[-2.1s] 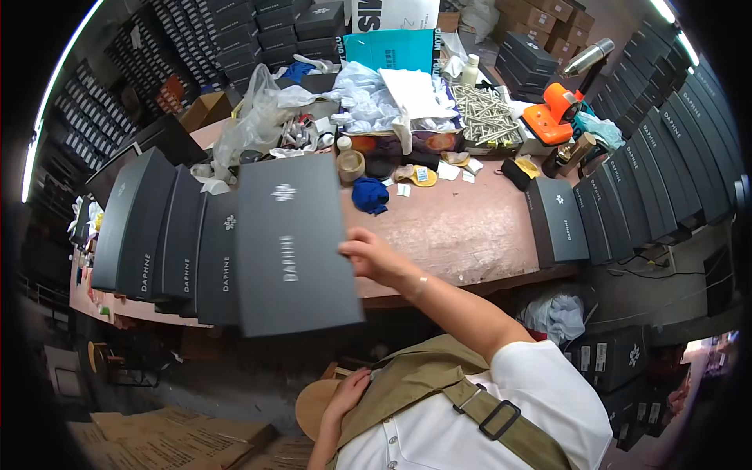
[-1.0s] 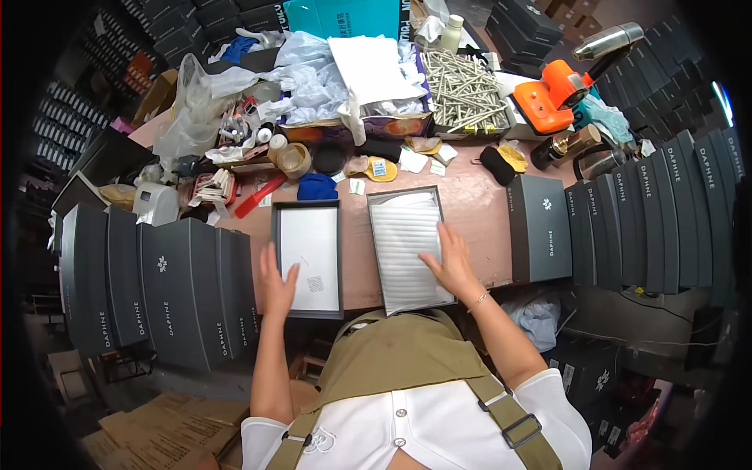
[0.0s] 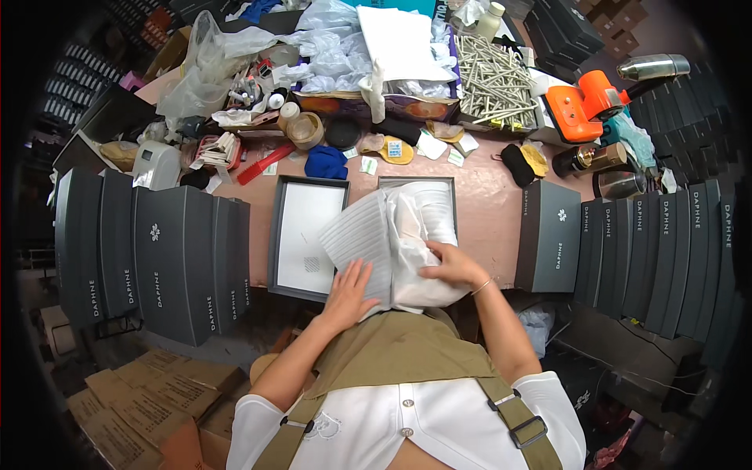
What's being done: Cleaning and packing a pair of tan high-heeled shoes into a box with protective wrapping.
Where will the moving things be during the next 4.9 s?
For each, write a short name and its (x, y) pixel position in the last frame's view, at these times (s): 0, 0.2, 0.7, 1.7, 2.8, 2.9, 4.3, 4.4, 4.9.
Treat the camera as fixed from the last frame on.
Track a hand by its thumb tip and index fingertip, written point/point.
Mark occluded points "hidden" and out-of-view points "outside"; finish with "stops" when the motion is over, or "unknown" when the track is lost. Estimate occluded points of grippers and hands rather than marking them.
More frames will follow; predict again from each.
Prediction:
white ribbed foam sheet: (364, 241) (361, 242) (354, 230) (408, 229) (402, 240) (399, 241) (395, 245) (395, 240) (423, 223)
tan high-heeled shoe: (412, 241) (429, 260) (489, 220) stops
tan high-heeled shoe: hidden hidden hidden hidden (408, 227) (408, 227) (408, 227) (403, 233) (376, 231)
white dust bag: (414, 253) (432, 268) (489, 221) stops
white dust bag: hidden hidden hidden hidden (409, 233) (409, 233) (409, 233) (406, 242) (381, 242)
left hand: (376, 300)/(366, 264) (360, 273)/(357, 245) (340, 272)/(330, 271) (403, 263)/(403, 258) (381, 276)/(389, 253) (383, 276)/(391, 250) (380, 267)/(369, 243) (396, 275)/(393, 251) (376, 253)/(385, 239)
right hand: (423, 273)/(420, 246) (462, 285)/(445, 260) (425, 265)/(427, 229) (449, 236)/(452, 230) unknown

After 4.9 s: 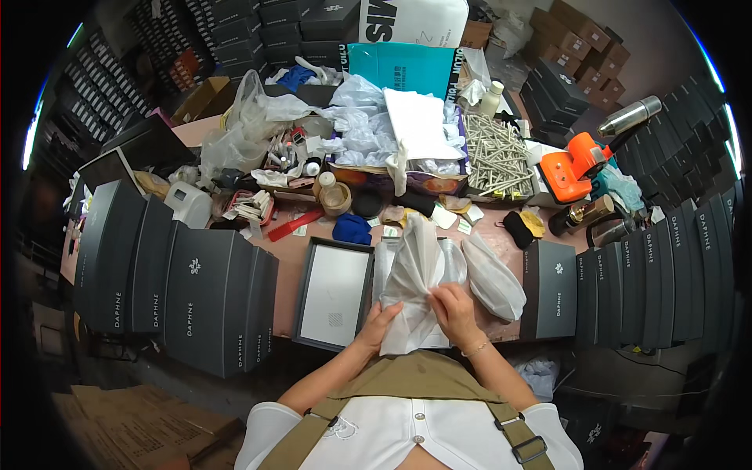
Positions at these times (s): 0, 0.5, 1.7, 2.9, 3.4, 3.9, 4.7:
tan high-heeled shoe: (493, 277) (493, 277) (493, 277) (488, 273) (444, 259) (400, 268) (482, 268)
tan high-heeled shoe: (411, 276) (385, 284) (432, 289) (426, 279) (420, 273) (415, 267) (415, 267)
white dust bag: (493, 277) (493, 277) (493, 277) (488, 273) (442, 258) (384, 278) (310, 284)
white dust bag: (414, 286) (387, 287) (299, 286) (363, 271) (363, 271) (363, 271) hidden
shoe support stick: hidden hidden hidden hidden hidden (381, 272) (543, 277)
shoe support stick: hidden hidden (420, 298) (524, 296) hidden hidden hidden
left hand: (398, 306)/(404, 295) (378, 289)/(388, 284) (278, 254)/(295, 232) (429, 290)/(411, 264) (428, 304)/(420, 277) (340, 283)/(367, 271) (255, 283)/(268, 270)
right hand: (429, 298)/(431, 289) (398, 313)/(405, 297) (457, 317)/(460, 286) (487, 293)/(497, 279) (454, 276)/(453, 266) (393, 293)/(389, 277) (514, 275)/(517, 264)

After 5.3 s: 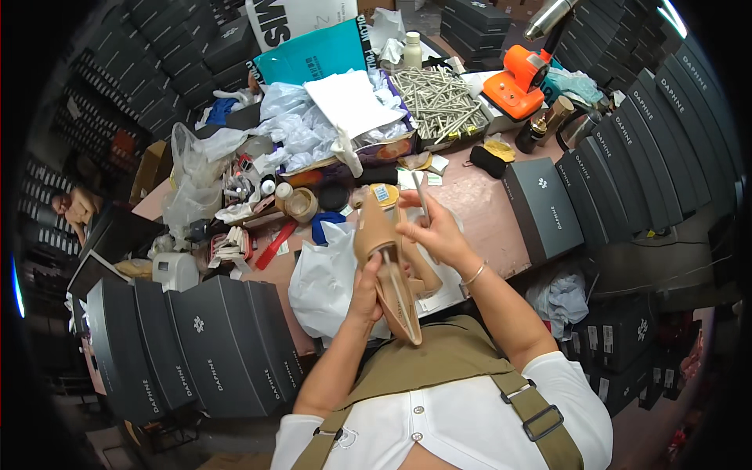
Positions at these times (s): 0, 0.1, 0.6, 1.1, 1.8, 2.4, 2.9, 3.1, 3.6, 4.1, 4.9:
tan high-heeled shoe: (387, 266) (373, 267) (387, 250) (426, 274) (424, 271) (419, 276) (386, 291) (386, 288) (386, 299) stops
white tissue wad: hidden hidden (368, 238) (402, 221) (441, 202) (442, 195) stops
left hand: (369, 256)/(389, 248) (364, 259)/(378, 251) (343, 249)/(379, 233) (386, 278)/(402, 261) (386, 268)/(409, 255) (379, 268)/(398, 256) (357, 281)/(385, 273) (354, 276)/(377, 265) (336, 264)/(355, 262) (334, 258)/(354, 259) (351, 288)/(384, 277)
right hand: (400, 226)/(400, 210) (401, 261)/(402, 248) (442, 142)/(438, 130) (408, 269)/(402, 264) (439, 202)/(435, 197) (413, 267)/(414, 264) (392, 303)/(390, 285) (358, 287)/(369, 280) (349, 298)/(354, 291) (355, 295)/(358, 290) (428, 258)/(419, 251)

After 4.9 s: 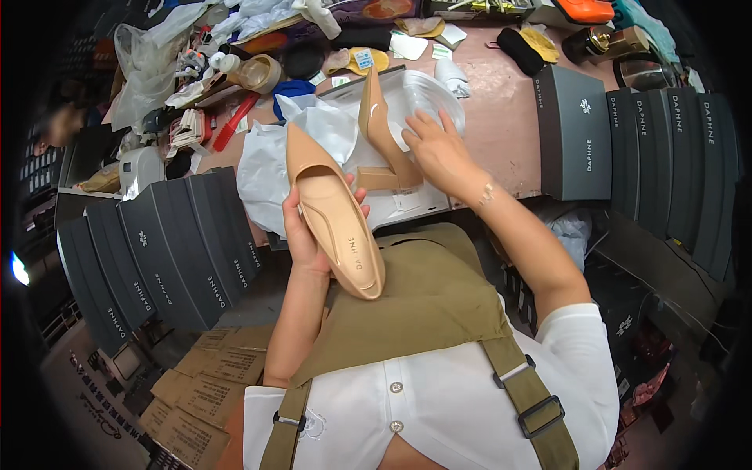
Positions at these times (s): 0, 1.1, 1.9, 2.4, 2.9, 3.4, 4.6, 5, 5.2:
tan high-heeled shoe: (333, 214) (378, 204) (404, 179) (403, 156) (405, 149) (411, 156) (444, 146) (480, 114) (471, 103)
tan high-heeled shoe: (382, 133) (382, 133) (382, 133) (382, 133) (382, 133) (382, 133) (382, 133) (373, 121) (372, 124)
white tissue wad: (451, 78) (451, 78) (451, 78) (451, 78) (451, 78) (453, 71) (435, 122) (465, 104) (480, 95)
white foam toe pad: hidden (389, 189) (392, 147) (397, 135) (400, 126) (402, 132) hidden hidden hidden
left hand: (296, 188)/(344, 175) (341, 173)/(381, 166) (347, 142)/(388, 133) (353, 125)/(387, 118) (386, 115)/(410, 122) (404, 126)/(406, 127) (433, 126)/(441, 126) (398, 136)/(354, 117) (382, 137)/(343, 118)
right hand: (413, 155)/(404, 142) (422, 201)/(400, 172) (414, 165)/(399, 142) (402, 151)/(389, 139) (434, 105)/(419, 82) (459, 81)/(455, 67) (434, 120)/(432, 78) (472, 86)/(476, 59) (414, 141)/(405, 102)

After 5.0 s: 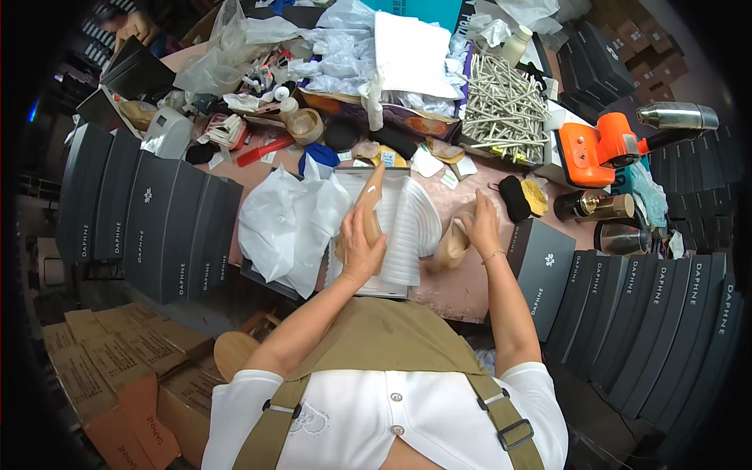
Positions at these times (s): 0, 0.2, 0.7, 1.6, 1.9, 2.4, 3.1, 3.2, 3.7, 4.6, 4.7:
tan high-heeled shoe: (368, 214) (365, 216) (326, 264) (315, 270) (315, 265) (309, 267) (337, 366) (327, 373) (304, 402) (321, 345) (305, 313)
white tissue wad: (446, 228) (461, 225) stops
white foam toe pad: hidden hidden hidden hidden (372, 207) (373, 221) (373, 221) (373, 221) (373, 221) (373, 221) (359, 226)
left hand: (382, 233)/(355, 203) (369, 228)/(346, 199) (330, 247)/(336, 224) (301, 247)/(320, 241) (295, 248)/(316, 245) (271, 232)/(304, 229) (298, 280)/(316, 288) (295, 286)/(313, 294) (270, 337)/(291, 342) (302, 328)/(321, 316) (289, 296)/(314, 287)
right hand: (458, 214)/(472, 192) (393, 243)/(399, 209) (337, 242)/(333, 223) (320, 247)/(323, 242) (348, 257)/(352, 236) (281, 236)/(297, 232) (311, 363)/(305, 347) (314, 375)/(305, 362) (291, 364)/(294, 343) (346, 347)/(326, 339) (371, 240)/(369, 230)

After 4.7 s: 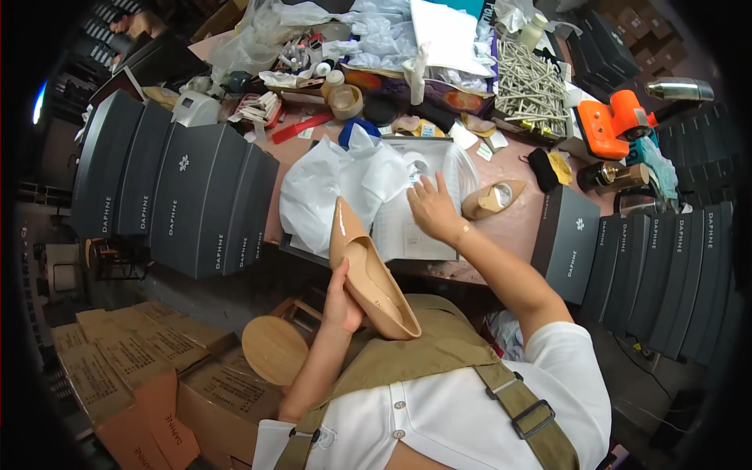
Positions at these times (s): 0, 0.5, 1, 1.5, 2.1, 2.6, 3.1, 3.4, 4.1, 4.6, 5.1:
tan high-heeled shoe: (493, 199) (493, 199) (493, 199) (493, 199) (493, 199) (493, 199) (493, 199) (493, 199) (495, 205) (457, 217) (415, 217)
tan high-heeled shoe: (368, 273) (361, 228) (359, 231) (376, 241) (368, 230) (377, 223) (385, 228) (396, 234) (422, 206) (404, 203) (370, 215)
white tissue wad: (502, 195) (502, 195) (502, 195) (502, 195) (502, 195) (502, 195) (502, 195) (502, 195) (505, 197) (464, 199) (420, 196)
white foam toe pad: (406, 195) (361, 212) (358, 213) (362, 212) (366, 211) hidden hidden hidden hidden hidden hidden
white tissue wad: (416, 166) (416, 166) hidden hidden (415, 166) (371, 204) (379, 205) (403, 213) (424, 185) (407, 182) (372, 192)
left hand: (343, 261)/(366, 254) (333, 202)/(365, 207) (359, 220)/(359, 217) (366, 218)/(365, 210) (363, 217)/(360, 210) (359, 200)/(365, 201) (375, 210)/(378, 201) (387, 214)/(392, 205) (414, 210)/(412, 191) (378, 202)/(383, 182) (344, 215)/(351, 200)
right hand: (418, 208)/(415, 199) (370, 232)/(376, 225) (428, 169)/(424, 160) (363, 190)/(360, 178) (420, 175)/(416, 168) (383, 213)/(382, 199) (390, 217)/(392, 196) (393, 214)/(420, 166) (491, 215)/(504, 209) (464, 242)/(482, 207) (432, 243)/(449, 207)

